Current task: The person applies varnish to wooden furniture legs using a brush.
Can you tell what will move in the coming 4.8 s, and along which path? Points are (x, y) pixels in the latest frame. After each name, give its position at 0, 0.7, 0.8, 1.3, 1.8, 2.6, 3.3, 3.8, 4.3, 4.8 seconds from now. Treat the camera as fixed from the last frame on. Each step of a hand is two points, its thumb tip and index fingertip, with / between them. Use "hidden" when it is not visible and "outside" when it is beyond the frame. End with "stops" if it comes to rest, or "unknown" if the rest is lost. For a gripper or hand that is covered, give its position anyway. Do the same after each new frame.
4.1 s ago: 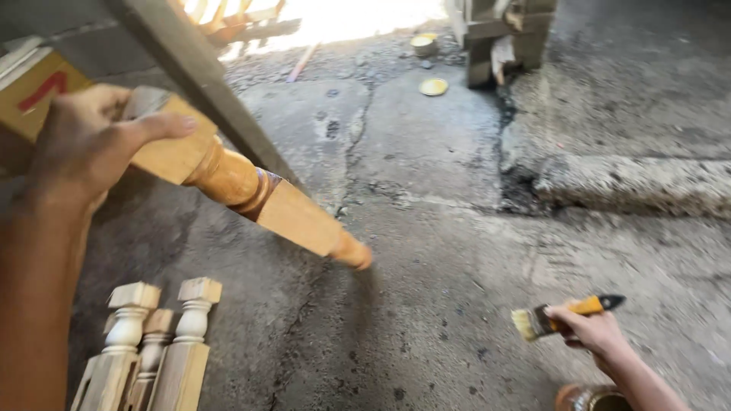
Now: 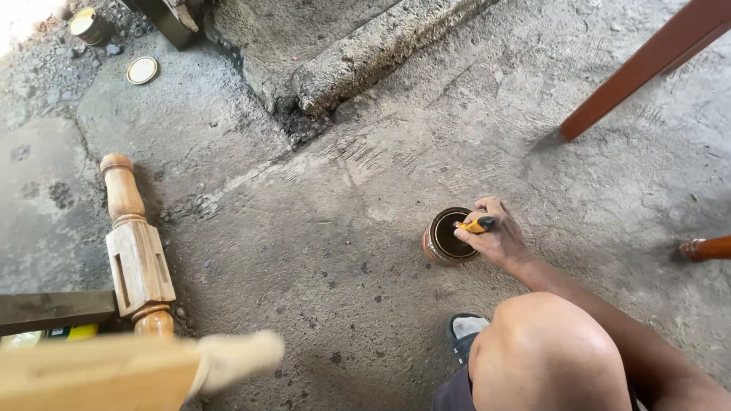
pale turned wooden leg: (126, 371) (248, 250) (243, 252) (244, 267) (277, 218) (271, 232) (280, 234) (275, 233) (277, 231) (282, 231)
paintbrush with yellow and black handle: (471, 227) (466, 228) (461, 229) (457, 231) (457, 228) (461, 236) (484, 219) (481, 216) (480, 213) (485, 167)
left hand: (120, 401)/(55, 359) (146, 292)/(128, 247) (141, 295)/(125, 252) (124, 305)/(104, 272) (204, 251)/(156, 220) (202, 274)/(148, 260) (96, 353)/(93, 257) (99, 333)/(90, 264) (95, 334)/(97, 261) (141, 294)/(156, 253)
right hand: (459, 234)/(467, 224) (454, 234)/(464, 227) (449, 233)/(458, 227) (450, 239)/(456, 229) (448, 235)/(456, 228) (454, 246)/(461, 238) (469, 225)/(482, 229) (469, 221)/(482, 218) (473, 222)/(487, 223) (468, 235)/(465, 223)

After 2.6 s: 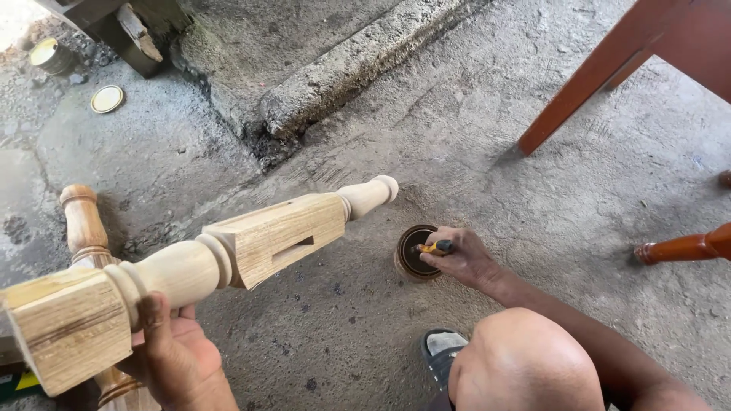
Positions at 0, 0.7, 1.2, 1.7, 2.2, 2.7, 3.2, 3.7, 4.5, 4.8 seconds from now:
pale turned wooden leg: (234, 253) (235, 255) (233, 255) (234, 253) (245, 252) (246, 243) (254, 240) (244, 236) (259, 287) (257, 287)
paintbrush with yellow and black handle: (429, 249) (452, 231) (448, 228) (447, 225) (449, 180) (451, 133) (272, 183) (270, 238) (252, 238) (252, 227)
left hand: (158, 300)/(102, 288) (20, 389)/(34, 288) (29, 368)/(34, 295) (25, 369)/(42, 291) (91, 324)/(113, 280) (92, 308)/(94, 299) (110, 323)/(76, 303) (131, 331)/(105, 311) outside/(89, 293) outside/(83, 294)
right hand: (423, 259)/(430, 251) (438, 237)/(452, 240) (437, 233)/(450, 230) (441, 234)/(455, 235) (438, 247)/(435, 235) (448, 135)/(451, 132) (262, 168)/(266, 178) (251, 235)/(256, 233) (237, 235)/(248, 241) (236, 229)/(246, 235)

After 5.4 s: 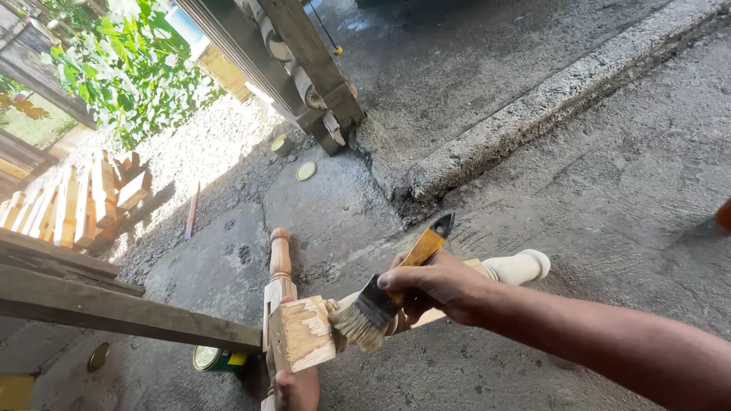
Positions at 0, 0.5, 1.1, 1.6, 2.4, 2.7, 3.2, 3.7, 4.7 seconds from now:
pale turned wooden leg: (400, 313) (395, 301) (392, 270) (384, 282) (396, 277) (390, 272) (394, 273) (386, 272) (385, 276)
paintbrush with yellow and black handle: (395, 282) (396, 252) (421, 280) (413, 295) (397, 311) (405, 298) (408, 305) (416, 292) (412, 305)
left hand: (280, 373)/(288, 309) (282, 366)/(288, 312) (309, 291)/(301, 298) (297, 300)/(279, 290) (279, 307)/(280, 291) (266, 313)/(279, 288) (275, 304)/(264, 281) (277, 306)/(274, 281) (281, 305)/(278, 292)
right hand: (384, 277)/(392, 277) (383, 255)/(392, 259) (401, 279)/(406, 279) (388, 291)/(394, 290) (387, 306)/(384, 308) (389, 296)/(389, 301) (396, 297)/(399, 303) (397, 291)/(397, 298) (399, 301)/(402, 304)

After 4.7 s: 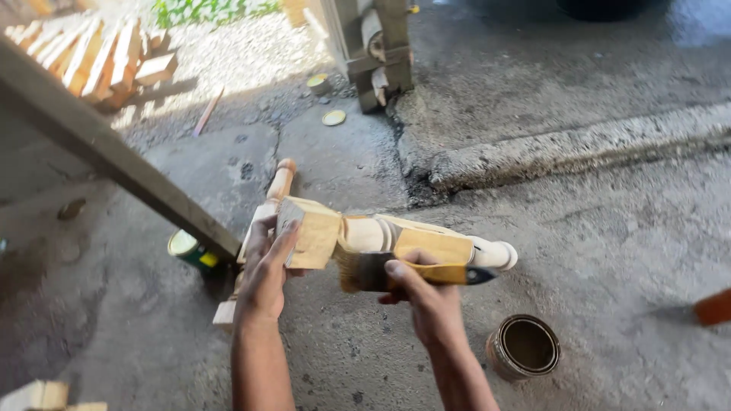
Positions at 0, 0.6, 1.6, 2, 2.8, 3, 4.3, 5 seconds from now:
pale turned wooden leg: (394, 237) (372, 241) (364, 244) (355, 243) (359, 245) (362, 243) (361, 250) (377, 247)
paintbrush with yellow and black handle: (411, 273) (419, 264) (383, 291) (372, 278) (382, 271) (363, 271) (374, 285) (402, 279)
left hand: (288, 223)/(287, 213) (293, 218)/(283, 228) (276, 235)/(271, 234) (263, 245)/(261, 238) (257, 253)/(260, 241) (263, 251)/(263, 239) (271, 242)/(269, 239) (312, 233)/(283, 243)
right hand: (401, 264)/(401, 269) (398, 257)/(395, 259) (367, 282)/(368, 283) (358, 264)/(361, 270) (361, 260)/(362, 265) (356, 259)/(358, 266) (361, 276)/(363, 282) (385, 270)/(390, 270)

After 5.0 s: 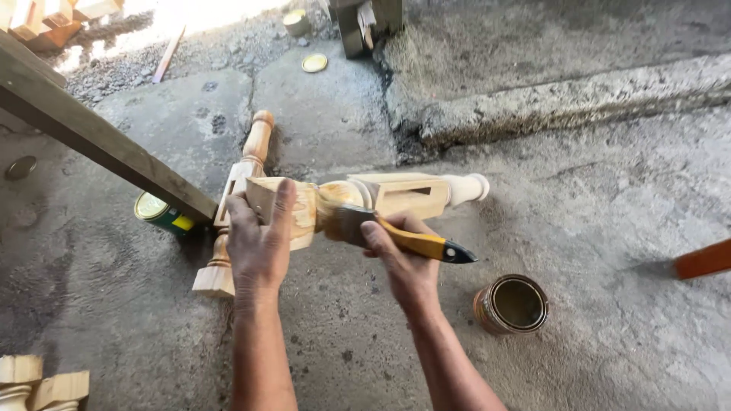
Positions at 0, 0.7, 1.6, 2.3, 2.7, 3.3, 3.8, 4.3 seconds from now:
pale turned wooden leg: (363, 200) (369, 196) (377, 197) (393, 194) (405, 204) (407, 220) (413, 224) (412, 217)
paintbrush with yellow and black handle: (391, 234) (358, 279) (382, 257) (454, 225) (471, 215) (473, 215) (490, 201) (485, 219)
left hand: (291, 184)/(260, 195) (281, 170)/(259, 169) (295, 180)/(273, 169) (345, 213)/(308, 156) (342, 207)/(329, 174) (370, 245)/(357, 203) (381, 252)/(362, 206) (371, 231)/(355, 194)
right hand: (373, 225)/(377, 224) (339, 265)/(352, 272) (369, 237)/(377, 238) (431, 214)/(436, 212) (443, 207)/(452, 206) (448, 212)/(464, 212) (461, 194)/(473, 194) (464, 213)/(472, 220)

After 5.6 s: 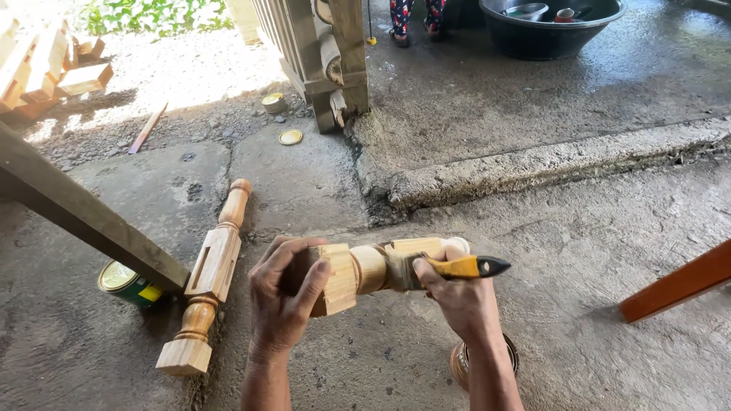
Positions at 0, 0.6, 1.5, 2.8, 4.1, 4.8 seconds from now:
pale turned wooden leg: (383, 266) (363, 257) (370, 251) (369, 246) (366, 246) (377, 249)
paintbrush with yellow and black handle: (440, 268) (444, 274) (429, 267) (421, 273) (422, 275) (437, 272)
left hand: (326, 260)/(322, 244) (276, 236)/(273, 226) (307, 299)/(278, 211) (322, 279)/(265, 223) (324, 247)/(266, 226) (345, 272)/(301, 223)
right hand: (418, 262)/(426, 270) (419, 266)/(423, 275) (411, 258)/(414, 266) (401, 265)/(404, 275) (396, 272)/(401, 281) (411, 264)/(413, 269)

